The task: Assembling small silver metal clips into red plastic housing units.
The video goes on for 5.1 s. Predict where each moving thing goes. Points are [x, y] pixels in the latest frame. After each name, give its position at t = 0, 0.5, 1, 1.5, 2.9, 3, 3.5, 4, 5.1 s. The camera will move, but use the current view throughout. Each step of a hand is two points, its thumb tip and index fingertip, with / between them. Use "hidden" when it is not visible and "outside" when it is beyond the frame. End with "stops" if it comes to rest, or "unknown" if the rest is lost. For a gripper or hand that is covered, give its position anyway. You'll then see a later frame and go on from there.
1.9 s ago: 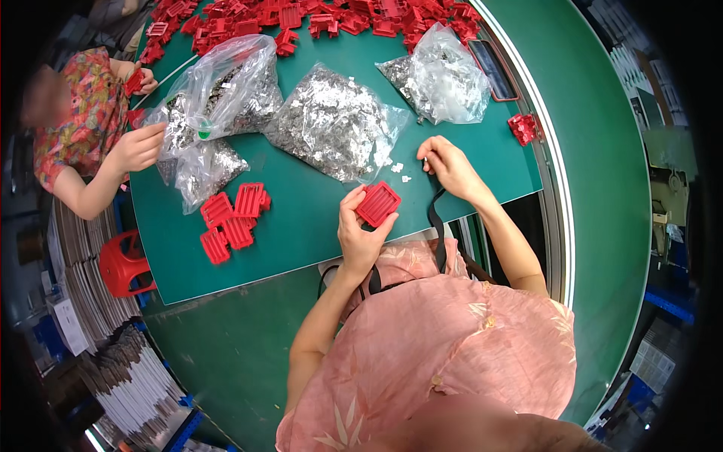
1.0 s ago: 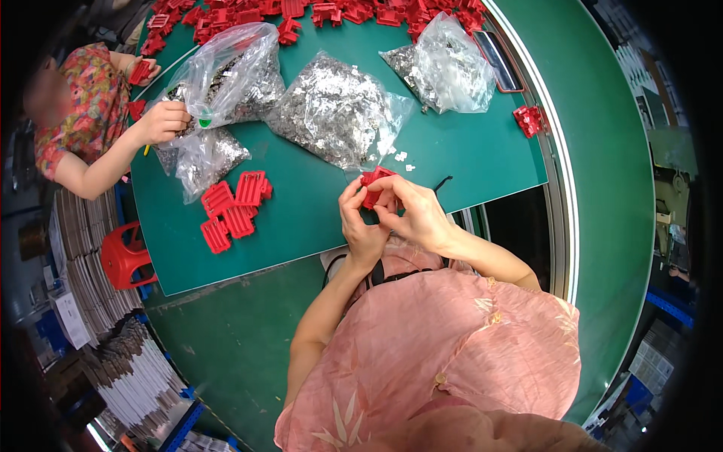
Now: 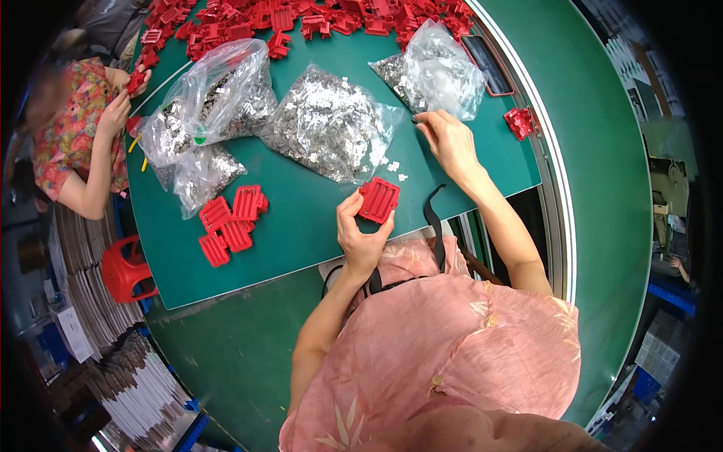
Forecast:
right hand: [420, 128]/[418, 120] [380, 146]/[380, 141] [373, 148]/[371, 146] [374, 144]/[377, 141] [403, 193]/[392, 169] [402, 194]/[390, 169] [417, 134]/[412, 126] [420, 63]/[421, 59] [404, 182]/[390, 165]

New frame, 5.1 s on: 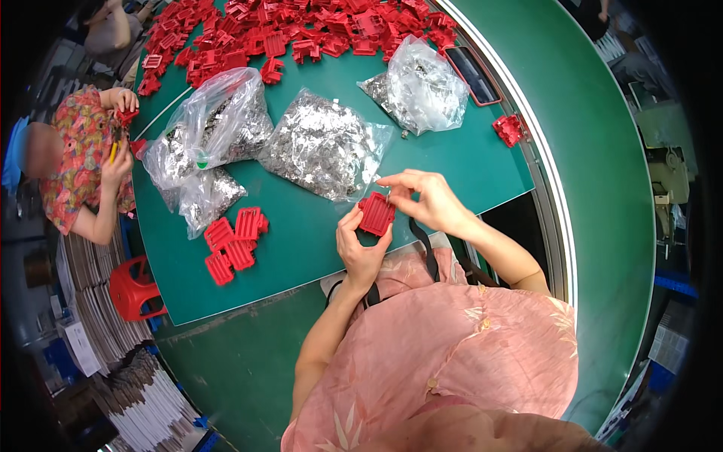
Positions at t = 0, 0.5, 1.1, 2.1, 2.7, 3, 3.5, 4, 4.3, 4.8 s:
red plastic housing: [376, 214] [376, 213] [340, 229] [245, 226] [252, 230] [241, 236] [234, 245] [222, 275] stops
red plastic housing: hidden hidden hidden hidden hidden hidden hidden [316, 116] [285, 228] [284, 247]
red plastic housing: hidden hidden hidden hidden hidden hidden hidden [335, 96] [309, 186] [301, 212]
red plastic housing: hidden hidden hidden hidden hidden hidden hidden [298, 74] [268, 194] [264, 188]
left hand: [389, 223]/[362, 214] [390, 224]/[365, 213] [348, 240]/[321, 228] [289, 233]/[261, 219] [282, 225]/[264, 216] [267, 231]/[254, 224] [257, 242]/[243, 233] [255, 258]/[230, 249] [267, 246]/[252, 226] [286, 253]/[279, 248]
right hand: [396, 196]/[381, 181] [388, 199]/[376, 179] [363, 197]/[355, 185] [319, 63]/[306, 41] [333, 52]/[317, 33] [315, 57]/[300, 40] [334, 56]/[321, 41] [332, 116]/[306, 94] [301, 218]/[277, 208] [300, 220]/[277, 208]

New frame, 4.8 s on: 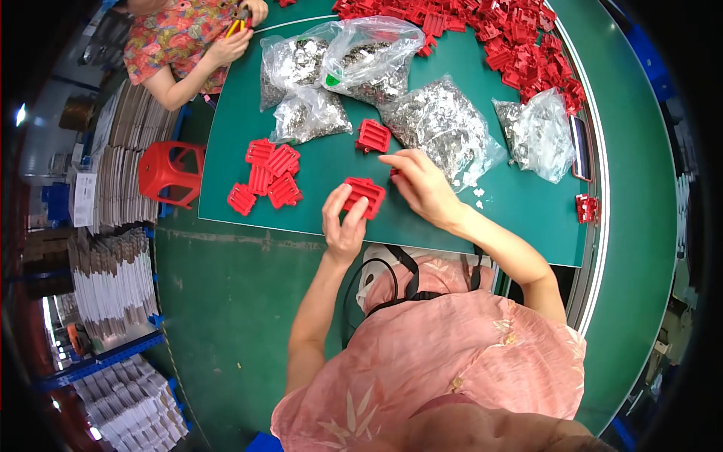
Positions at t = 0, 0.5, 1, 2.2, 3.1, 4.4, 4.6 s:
red plastic housing: [364, 197] [435, 211] [458, 229] [435, 207] [438, 206] stops
left hand: [359, 204]/[363, 195] [424, 232]/[410, 179] [437, 247]/[437, 200] [434, 223]/[429, 188] [437, 220]/[430, 190] [442, 226]/[433, 195] [441, 224]/[432, 197]
right hand: [394, 181]/[384, 158] [444, 201]/[435, 169] [455, 220]/[461, 166] [493, 198]/[497, 197] [482, 200]/[482, 197] [455, 212]/[447, 208] [449, 218]/[446, 214]

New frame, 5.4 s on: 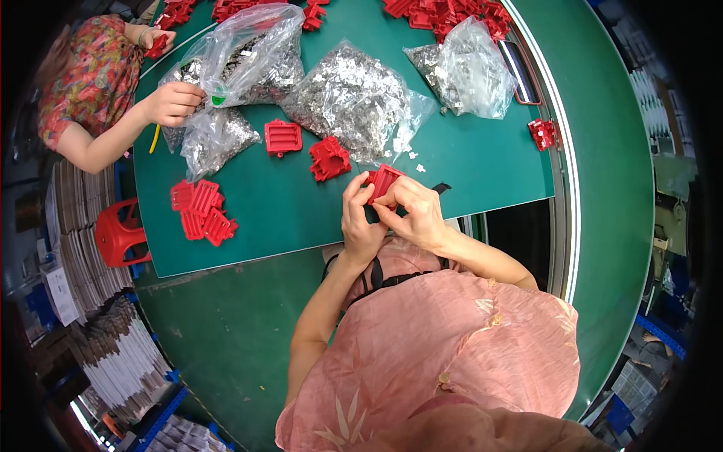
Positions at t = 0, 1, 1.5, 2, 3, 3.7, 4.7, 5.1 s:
clear bag of metal clips: [465, 72] [465, 72] [465, 72] [465, 72] [465, 72] [457, 72] [440, 49] [444, 49]
right hand: [380, 205]/[384, 200] [397, 136]/[399, 131] [445, 154]/[447, 144] [432, 155]/[433, 150] [402, 178]/[405, 162] [454, 74]/[457, 67] [423, 52]/[415, 34] [421, 39]/[413, 35]

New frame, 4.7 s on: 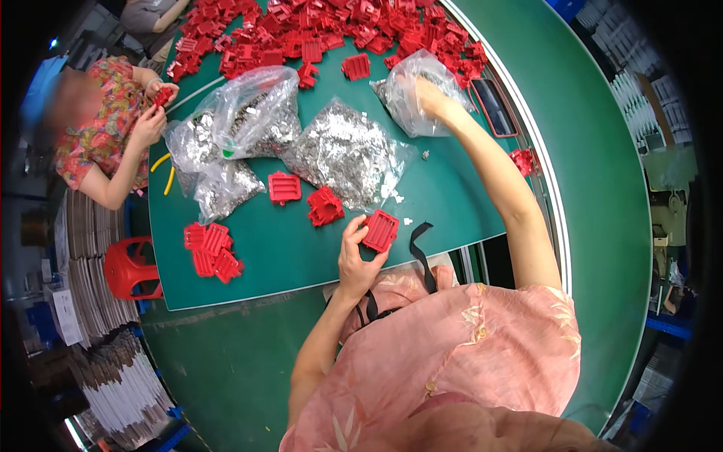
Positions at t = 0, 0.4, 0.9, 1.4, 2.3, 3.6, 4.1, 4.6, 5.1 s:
red plastic housing: [380, 231] [381, 229] [377, 230] [382, 226] hidden [385, 229] [388, 232] [273, 240] [242, 236]
handful of silver metal clips: hidden hidden [430, 90] [449, 172] [431, 176] stops
right hand: [407, 100]/[399, 83] [403, 88]/[397, 84] [420, 85]/[418, 83] [443, 166]/[442, 160] [453, 166]/[458, 164] [400, 221]/[394, 203] [394, 218]/[390, 208] [333, 213]/[338, 193] [342, 208]/[339, 199]

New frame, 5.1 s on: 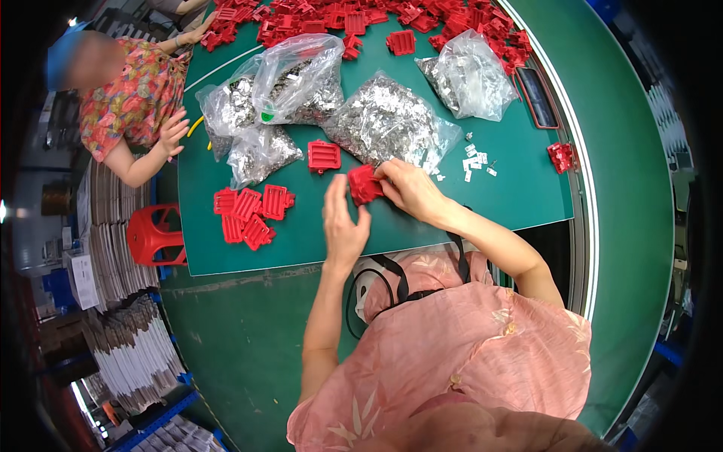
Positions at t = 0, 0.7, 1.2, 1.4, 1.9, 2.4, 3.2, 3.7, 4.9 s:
red plastic housing: [364, 184] [408, 191] [408, 205] [410, 207] [414, 208] [424, 206] [425, 209] stops
small silver metal clip: hidden hidden hidden hidden [457, 170] [439, 179] [435, 190] hidden hidden
left hand: [359, 207]/[337, 175] [422, 210]/[396, 177] [413, 220]/[395, 192] [415, 221]/[397, 194] [417, 222]/[401, 195] [431, 223]/[411, 197] [434, 224]/[415, 199] stops
right hand: [384, 182]/[382, 172] [432, 191]/[419, 199] [480, 172]/[483, 166] [470, 179]/[474, 173] [457, 179]/[458, 169] [450, 186]/[450, 179] [437, 195]/[437, 184] [439, 178]/[439, 171] [481, 137]/[482, 131]

